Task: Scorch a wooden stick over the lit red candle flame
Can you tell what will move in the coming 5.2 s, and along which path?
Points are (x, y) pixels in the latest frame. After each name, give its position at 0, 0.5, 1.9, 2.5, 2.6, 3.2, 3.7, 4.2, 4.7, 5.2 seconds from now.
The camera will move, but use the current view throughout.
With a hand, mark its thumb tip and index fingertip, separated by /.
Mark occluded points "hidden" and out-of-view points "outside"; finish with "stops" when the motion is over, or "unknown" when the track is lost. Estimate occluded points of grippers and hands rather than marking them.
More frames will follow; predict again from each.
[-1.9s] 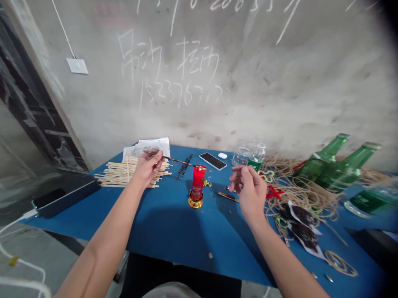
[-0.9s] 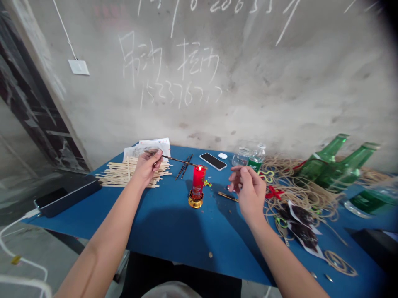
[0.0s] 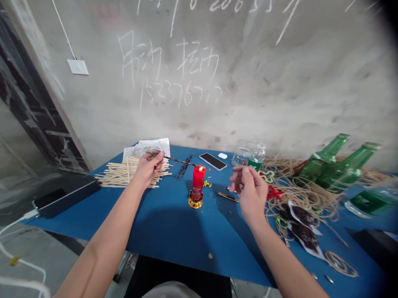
right hand: (243, 166)/(232, 171) (244, 165)/(233, 171) (237, 167)/(230, 172) (236, 167)/(230, 171) (236, 167)/(230, 171) (236, 168)/(229, 171) (235, 167)/(229, 171) (236, 166)/(228, 171) (233, 167)/(227, 171) (213, 189)/(224, 198)

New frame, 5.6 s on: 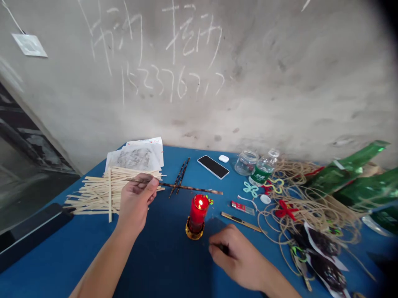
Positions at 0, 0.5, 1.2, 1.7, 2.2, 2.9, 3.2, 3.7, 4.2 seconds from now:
thin scorched wooden stick: (175, 186) (172, 186) (177, 196) (175, 199) (168, 201) (164, 196) (161, 192) stops
left hand: (158, 178)/(152, 187) (153, 176)/(149, 183) (157, 187)/(156, 189) (155, 194)/(149, 199) (144, 194)/(145, 197) (140, 179)/(138, 192) (137, 176)/(137, 190) stops
right hand: (210, 254)/(229, 265) (210, 233)/(227, 244) (225, 200)/(225, 221) (219, 210)/(221, 220) (216, 214)/(219, 223) (215, 215)/(219, 224) stops

